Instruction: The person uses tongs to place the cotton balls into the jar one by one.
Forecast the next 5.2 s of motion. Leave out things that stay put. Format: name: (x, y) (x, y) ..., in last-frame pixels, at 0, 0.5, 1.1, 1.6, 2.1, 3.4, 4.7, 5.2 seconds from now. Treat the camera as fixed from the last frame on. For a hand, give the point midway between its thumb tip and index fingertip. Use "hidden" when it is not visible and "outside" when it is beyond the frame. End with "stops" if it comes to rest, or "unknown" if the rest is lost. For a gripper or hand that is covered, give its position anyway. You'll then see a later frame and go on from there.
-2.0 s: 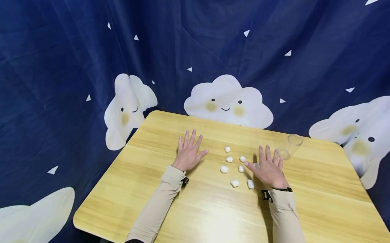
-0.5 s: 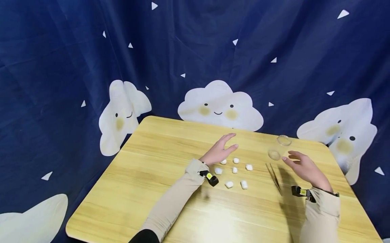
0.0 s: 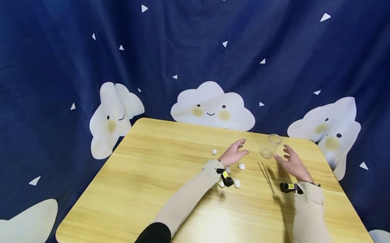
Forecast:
clear plastic jar: (271, 146) (271, 146) (271, 145) (270, 145) (262, 141) (224, 140) (198, 150) (194, 150)
left hand: (248, 145) (262, 147) (267, 149) (267, 148) (259, 145) (219, 143) (192, 153) (186, 150)
right hand: (280, 150) (275, 148) (274, 150) (273, 150) (265, 146) (227, 143) (202, 154) (198, 154)

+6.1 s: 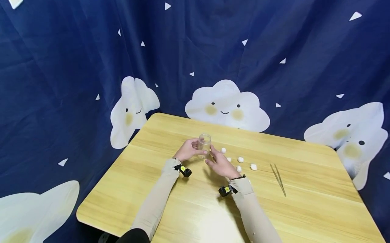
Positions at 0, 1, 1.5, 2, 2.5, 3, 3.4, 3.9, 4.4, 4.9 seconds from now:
metal tongs: (278, 180) (278, 180) (278, 180) (278, 177) (278, 176) (281, 170) (281, 160) (274, 156) (268, 155) (268, 155)
right hand: (207, 152) (267, 148) (279, 164) (276, 179) (280, 180) (282, 173) (281, 164) (275, 158) (269, 157) (269, 157)

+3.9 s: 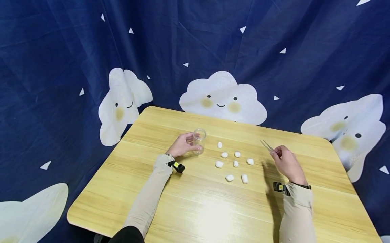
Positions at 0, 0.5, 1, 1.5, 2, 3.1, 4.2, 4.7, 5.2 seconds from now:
metal tongs: (272, 151) (266, 150) (266, 150) (263, 152) (257, 156) (249, 163) stops
right hand: (273, 153) (267, 152) (266, 152) (263, 155) (256, 159) (248, 167) stops

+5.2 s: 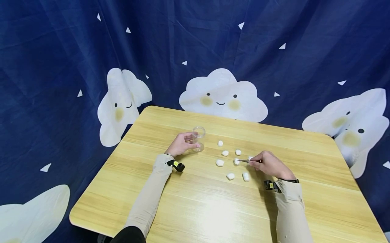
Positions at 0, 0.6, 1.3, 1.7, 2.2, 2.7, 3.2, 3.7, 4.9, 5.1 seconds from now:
metal tongs: (249, 161) (251, 158) (251, 155) (248, 151) (246, 146) (241, 142) (235, 138) (230, 134) (216, 130) (214, 131)
white cotton ball: (236, 162) (238, 158) (238, 154) (235, 150) (232, 146) (227, 141) (222, 138) (216, 134) (203, 131) (201, 131)
right hand: (249, 165) (251, 161) (251, 159) (249, 154) (245, 149) (241, 144) (235, 141) (229, 137) (215, 133) (213, 134)

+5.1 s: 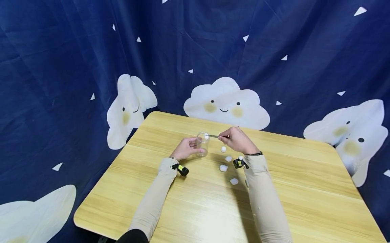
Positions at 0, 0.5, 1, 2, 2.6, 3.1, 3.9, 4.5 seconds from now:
metal tongs: (219, 136) (217, 138) (216, 138) (215, 139) (216, 138) (225, 139) (242, 144) (249, 150)
right hand: (217, 139) (216, 140) (215, 141) (213, 142) (215, 142) (224, 142) (240, 147) (248, 152)

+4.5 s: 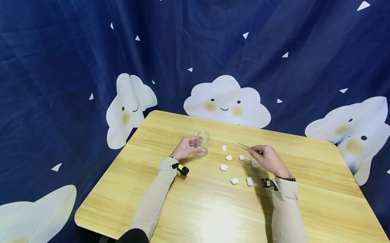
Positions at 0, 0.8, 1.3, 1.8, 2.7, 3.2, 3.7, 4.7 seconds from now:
metal tongs: (250, 149) (254, 154) (253, 157) (252, 159) stops
right hand: (248, 151) (254, 157) (254, 161) (253, 163) stops

